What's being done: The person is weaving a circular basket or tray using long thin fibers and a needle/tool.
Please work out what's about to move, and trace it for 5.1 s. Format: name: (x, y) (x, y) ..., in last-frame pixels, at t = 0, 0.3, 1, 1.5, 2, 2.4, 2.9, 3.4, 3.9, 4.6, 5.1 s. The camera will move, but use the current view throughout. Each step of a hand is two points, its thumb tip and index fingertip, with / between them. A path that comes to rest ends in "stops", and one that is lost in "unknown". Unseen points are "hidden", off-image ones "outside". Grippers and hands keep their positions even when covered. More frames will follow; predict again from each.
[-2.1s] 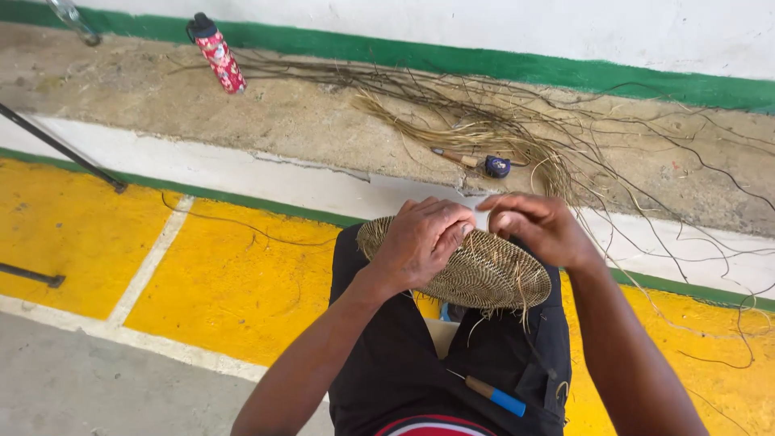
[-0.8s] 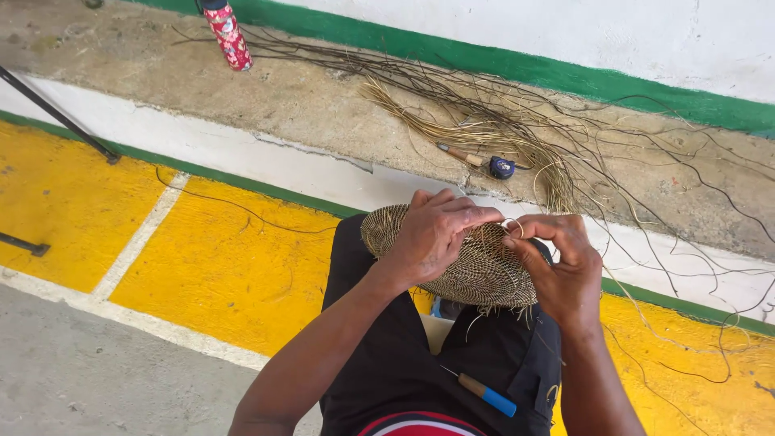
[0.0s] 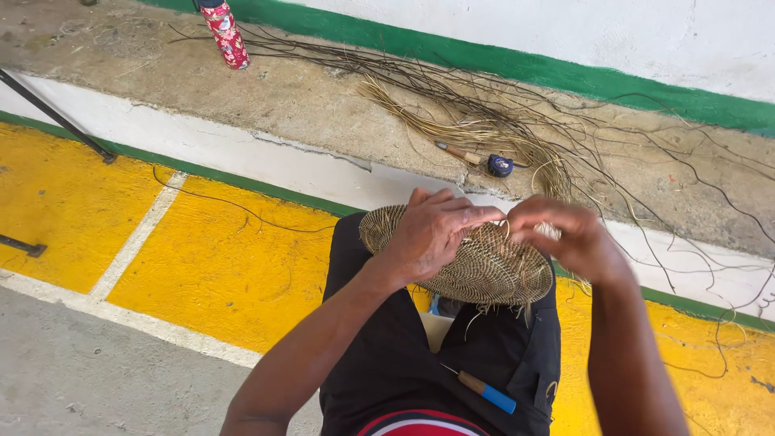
thin pale weaving fiber: (509, 228) (496, 210) (489, 179) (500, 227) (508, 222) (506, 223) (498, 224) (503, 225) (510, 186) (499, 205) (499, 217)
left hand: (463, 227)/(500, 212) (468, 227)/(505, 215) (484, 215)/(492, 210) (477, 217)/(495, 210) (479, 218)/(501, 211) (480, 221)/(503, 211) (483, 222)/(492, 202) (463, 246)/(472, 240) (477, 242)/(481, 238) (472, 217)/(490, 205) (474, 218)/(497, 207)
right hand: (511, 241)/(508, 222) (504, 216)/(489, 212) (495, 167)/(520, 187) (523, 223)/(506, 221) (513, 241)/(518, 227) (511, 237)/(517, 232) (501, 231)/(510, 225) (515, 227)/(509, 216) (517, 194)/(506, 188) (505, 194)/(514, 211) (509, 233)/(501, 220)

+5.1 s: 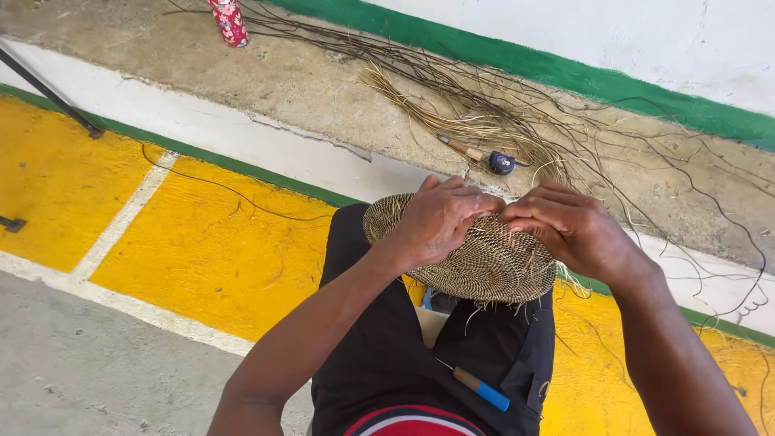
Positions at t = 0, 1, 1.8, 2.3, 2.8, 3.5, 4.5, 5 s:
round woven basket tray: (460, 247) (451, 246) (460, 253) (464, 252) (458, 251) (452, 250) (457, 274) (459, 274)
thin pale weaving fiber: (504, 217) (496, 229) (499, 220) (503, 218) (499, 230) (506, 220) (484, 263) (499, 243)
left hand: (475, 216)/(499, 206) (486, 222)/(501, 202) (481, 227)/(492, 218) (479, 222)/(496, 211) (477, 228)/(499, 217) (489, 225)/(507, 206) (474, 274)/(477, 262) (464, 271)/(474, 262)
right hand: (513, 233)/(505, 219) (506, 236)/(516, 227) (510, 220)/(498, 208) (508, 213)/(532, 230) (509, 246)/(500, 230) (512, 237)/(516, 226) (498, 267)/(488, 251) (516, 236)/(507, 233)

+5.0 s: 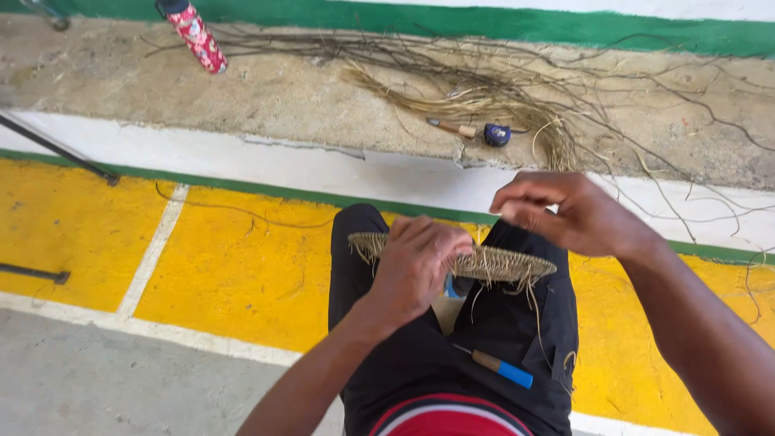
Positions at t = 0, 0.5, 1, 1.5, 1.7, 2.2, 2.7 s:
round woven basket tray: (453, 257) (450, 254) (451, 239) (453, 229) (455, 232) (451, 233) (445, 229)
thin pale weaving fiber: (492, 216) (477, 233) (487, 206) (477, 190) (474, 193) (478, 195) hidden
left hand: (459, 252)/(464, 242) (461, 245)/(471, 231) (455, 213)/(481, 181) (455, 190)/(459, 181) (456, 187)/(463, 175) (463, 206)/(471, 187) (482, 192)/(490, 186)
right hand: (509, 205)/(498, 204) (482, 240)/(479, 238) (489, 217)/(486, 205) (490, 201)/(485, 185) (485, 204)/(480, 189) (482, 202)/(480, 194) (482, 200)/(481, 188)

